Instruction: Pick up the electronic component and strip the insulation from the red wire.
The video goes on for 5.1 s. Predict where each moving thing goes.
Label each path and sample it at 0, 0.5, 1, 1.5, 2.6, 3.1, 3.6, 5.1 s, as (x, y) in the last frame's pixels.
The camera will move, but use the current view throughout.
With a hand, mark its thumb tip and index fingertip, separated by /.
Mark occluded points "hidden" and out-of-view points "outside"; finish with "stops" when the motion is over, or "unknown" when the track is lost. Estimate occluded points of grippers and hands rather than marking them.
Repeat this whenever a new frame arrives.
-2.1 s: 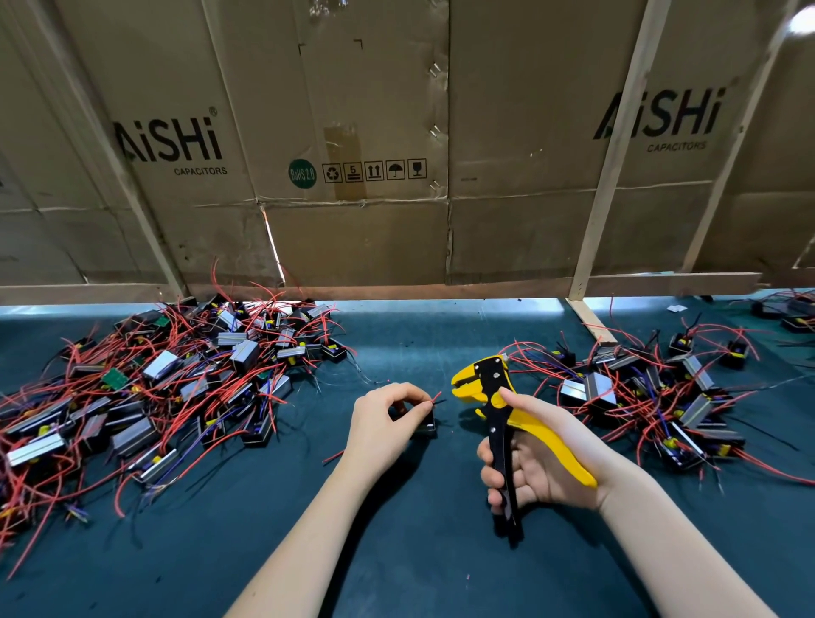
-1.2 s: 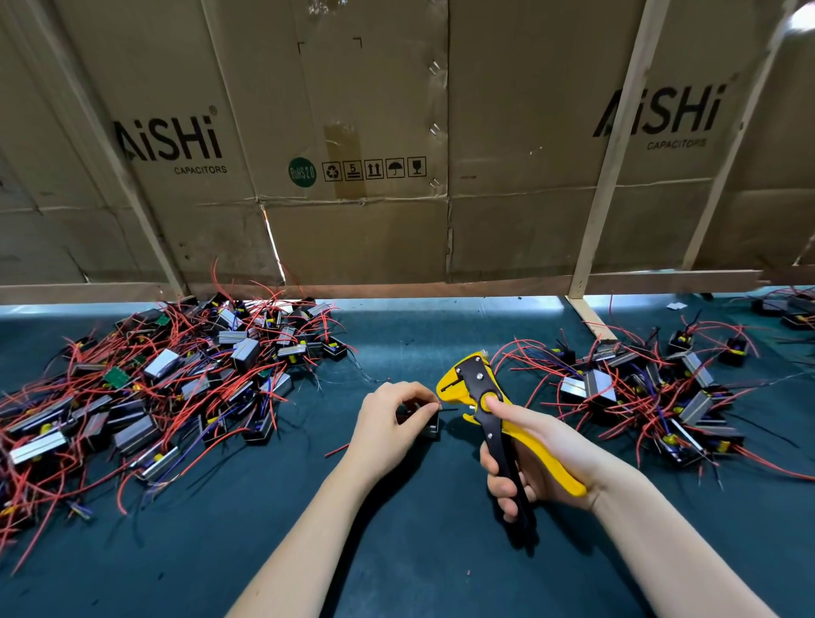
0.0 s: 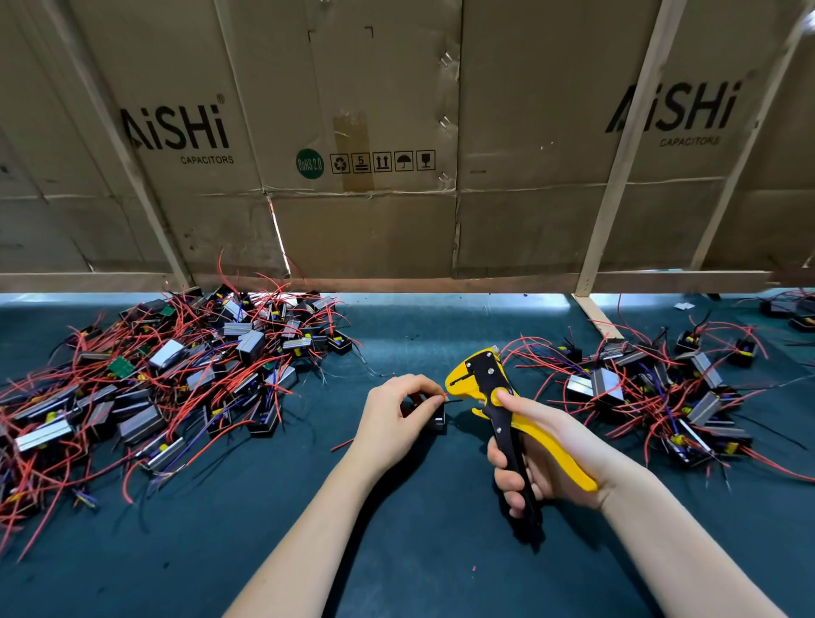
yellow and black wire stripper: (498, 404) (511, 402) (531, 405) (525, 402) (519, 402) (520, 403) (521, 402) (513, 398)
small black component with wire leads: (432, 415) (417, 412) (610, 348) hidden hidden hidden hidden hidden
small black component with wire leads: (264, 419) (264, 419) (264, 419) (262, 420) (427, 427) (428, 419) (418, 429) (419, 413)
left hand: (439, 398)/(443, 400) (419, 389)/(419, 393) (563, 347)/(570, 295) (272, 417)/(253, 402) (427, 398)/(422, 386) (426, 427)/(433, 421) (450, 447)/(451, 440) (434, 390)/(436, 397)
right hand: (489, 397)/(499, 469) (498, 395)/(485, 452) (513, 396)/(491, 435) (509, 393)/(487, 437) (504, 394)/(491, 444) (506, 395)/(491, 444) (506, 396)/(490, 444) (501, 393)/(513, 459)

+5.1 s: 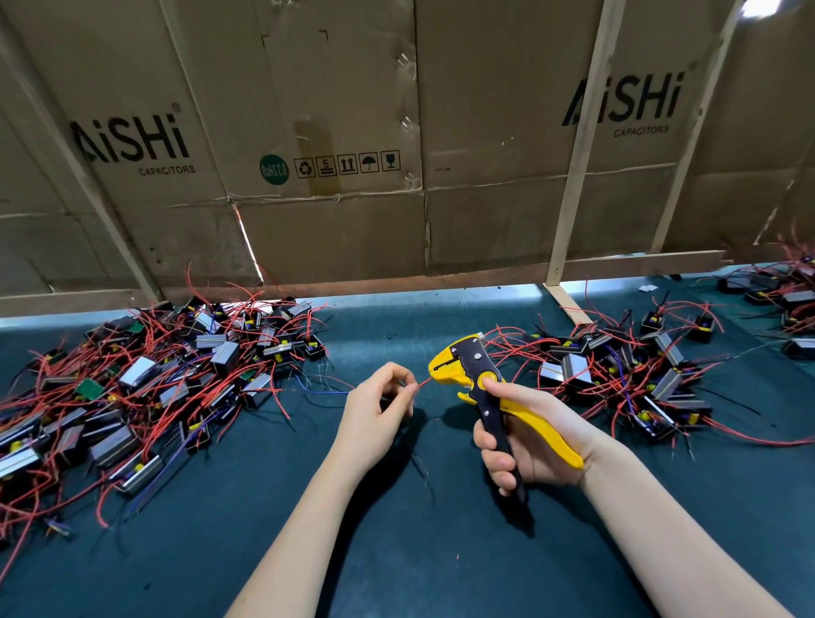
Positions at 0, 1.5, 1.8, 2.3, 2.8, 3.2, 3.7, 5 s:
small black component with wire leads: (396, 410) (384, 416) (385, 416) (380, 408) (403, 372) hidden hidden hidden
left hand: (412, 387)/(414, 393) (410, 389)/(415, 394) (411, 391)/(417, 396) (415, 405)/(414, 403) (434, 344)/(438, 347) (388, 360)/(385, 314) (276, 384)/(274, 359) (329, 379)/(338, 371)
right hand: (475, 385)/(490, 447) (474, 394)/(478, 455) (473, 389)/(484, 451) (480, 385)/(474, 435) (480, 384)/(470, 429) stops

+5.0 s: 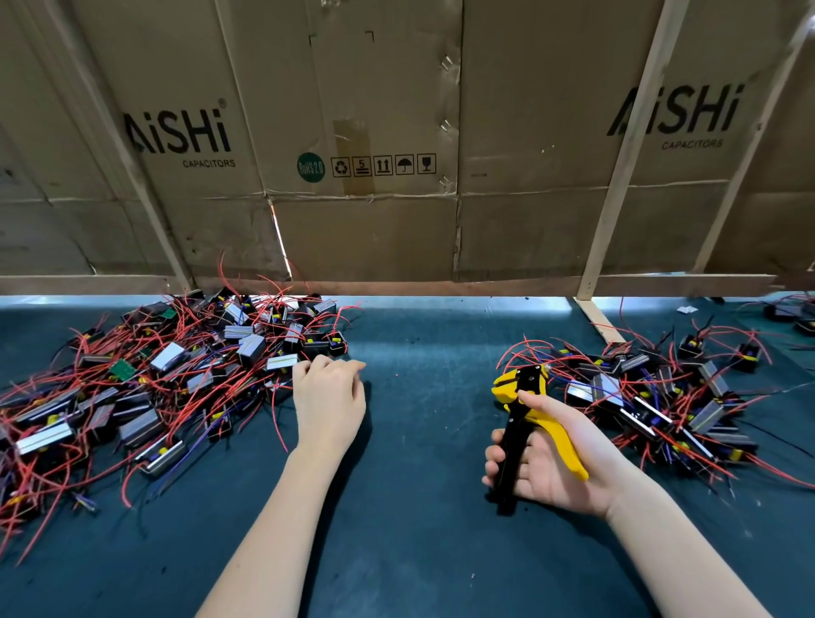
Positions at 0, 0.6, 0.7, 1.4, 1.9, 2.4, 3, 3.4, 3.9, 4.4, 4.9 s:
yellow and black wire stripper: (525, 408) (526, 407) (527, 409) (526, 408) (526, 407) (527, 407) (524, 403) (534, 390) (523, 399) (504, 418) (508, 416)
small black component with wire leads: hidden hidden hidden hidden hidden (254, 307) (415, 409) (415, 410) (410, 444) (393, 432) (395, 431)
left hand: (350, 379)/(360, 372) (235, 367)/(224, 350) (243, 387)/(227, 377) (252, 390)/(252, 376) (250, 384)/(242, 383) (255, 316)/(243, 300) (396, 403)/(418, 386) (416, 380)/(424, 380) (435, 390)/(442, 398) (431, 403)/(437, 407) (430, 401)/(435, 407)
right hand: (510, 399)/(492, 442) (510, 399)/(493, 443) (510, 399)/(493, 443) (510, 399)/(494, 442) (511, 398)/(495, 442) (511, 398)/(496, 440) (504, 402)/(491, 441) (492, 420)/(474, 409) (490, 419)/(486, 456) (482, 429)/(485, 493) (478, 421)/(499, 491)

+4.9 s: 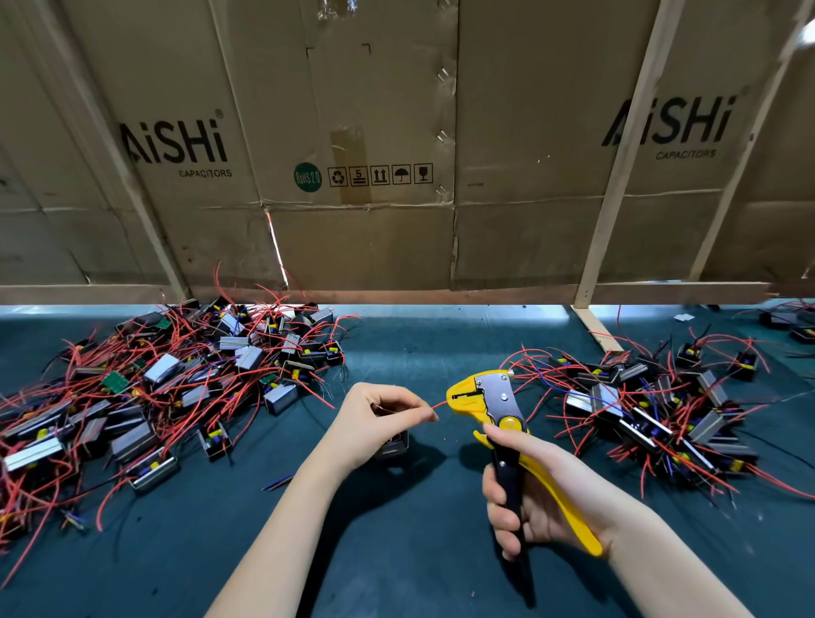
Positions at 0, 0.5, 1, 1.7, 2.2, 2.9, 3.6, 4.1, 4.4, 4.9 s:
yellow and black wire stripper: (507, 428) (519, 413) (522, 421) (500, 432) (503, 429) (507, 420) (512, 422) (516, 427) stops
small black component with wire leads: (392, 443) (397, 447) (409, 449) (408, 461) (413, 464) (414, 467) (532, 361) hidden hidden hidden
left hand: (428, 413)/(433, 419) (379, 442)/(389, 401) (389, 440)/(404, 425) (428, 401)/(439, 434) (434, 409)/(428, 449) (437, 412)/(431, 448) (522, 346)/(528, 316) (299, 343)/(306, 328) (250, 371)/(236, 372) (376, 357)/(391, 340)
right hand: (477, 434)/(499, 505) (498, 408)/(502, 480) (497, 413)/(490, 469) (475, 441)/(478, 508) (470, 442)/(481, 503) (483, 415)/(492, 490) (485, 427)/(476, 477) (491, 419)/(479, 469) (495, 417)/(482, 464) (496, 417)/(483, 463)

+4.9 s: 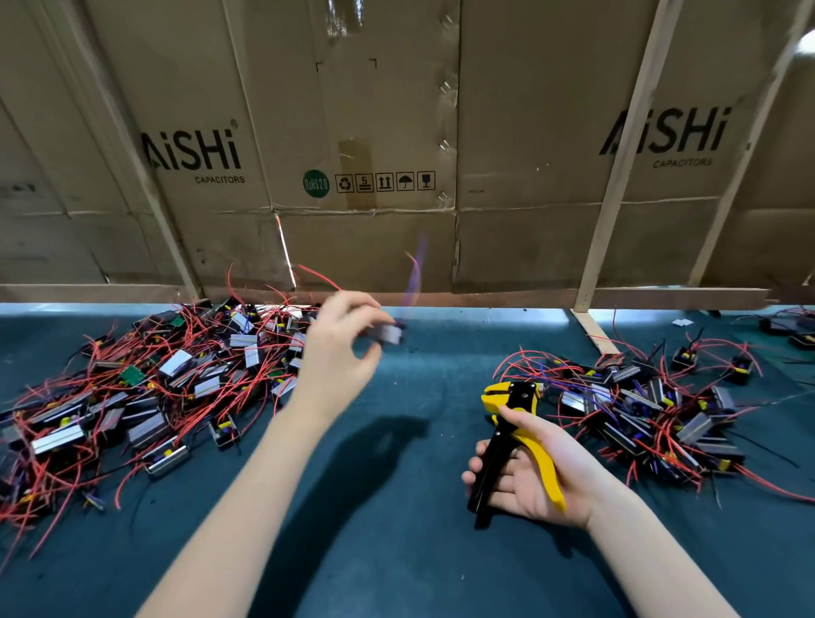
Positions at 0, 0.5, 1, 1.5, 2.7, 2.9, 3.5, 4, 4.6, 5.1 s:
small black component with wire leads: (385, 333) (419, 442) (423, 439) (408, 446) (394, 448) (394, 446) (393, 445) (392, 444) (389, 459) (385, 466)
left hand: (377, 354)/(391, 339) (414, 420)/(420, 412) (422, 399)/(405, 414) (434, 402)/(436, 406) (426, 397)/(428, 403) (424, 397)/(428, 402) (424, 397)/(427, 403) (423, 397)/(427, 405) (420, 391)/(429, 410) (428, 414)/(416, 433)
right hand: (490, 412)/(477, 456) (489, 414)/(475, 459) (484, 416)/(474, 461) (482, 421)/(471, 467) (489, 408)/(484, 478) (492, 408)/(486, 479) (489, 412)/(489, 484) (496, 396)/(514, 470) (501, 394)/(485, 463) (486, 409)/(486, 484)

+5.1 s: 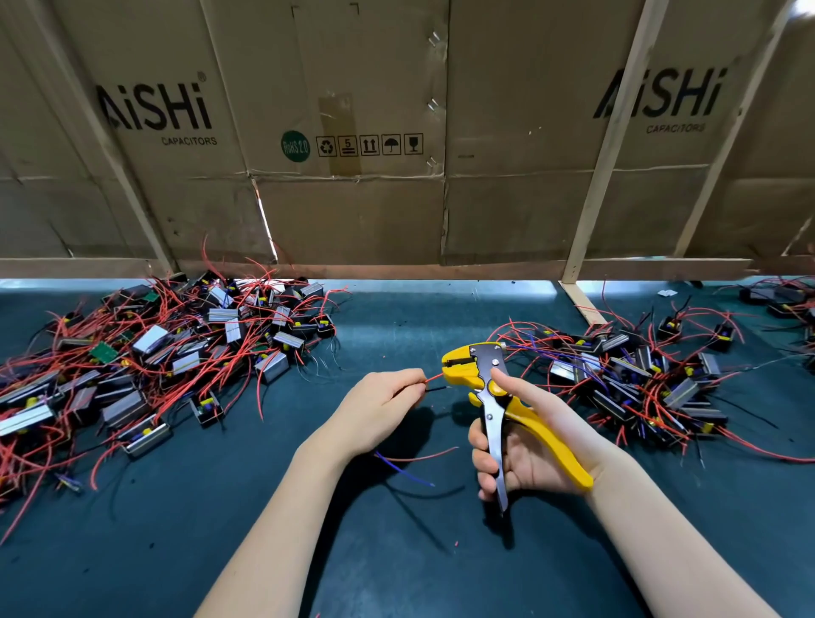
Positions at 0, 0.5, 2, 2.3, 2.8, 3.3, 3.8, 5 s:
yellow and black wire stripper: (495, 391) (504, 379) (506, 391) (505, 393) (509, 392) (509, 388) (542, 369) (495, 376)
small black component with wire leads: (223, 315) (223, 315) hidden (210, 306) (399, 406) (402, 398) (405, 389) (372, 367)
left hand: (418, 386)/(406, 405) (417, 386)/(412, 407) (226, 326)/(218, 311) (223, 294)/(217, 294) (386, 412)/(393, 410) (441, 378)/(443, 367) (417, 381)/(422, 382) (394, 352)/(399, 359)
right hand: (479, 379)/(479, 452) (495, 358)/(499, 438) (480, 383)/(466, 425) (479, 381)/(467, 423) (482, 383)/(470, 424) (480, 386)/(470, 425) (537, 337)/(492, 370) (470, 405)/(445, 409)

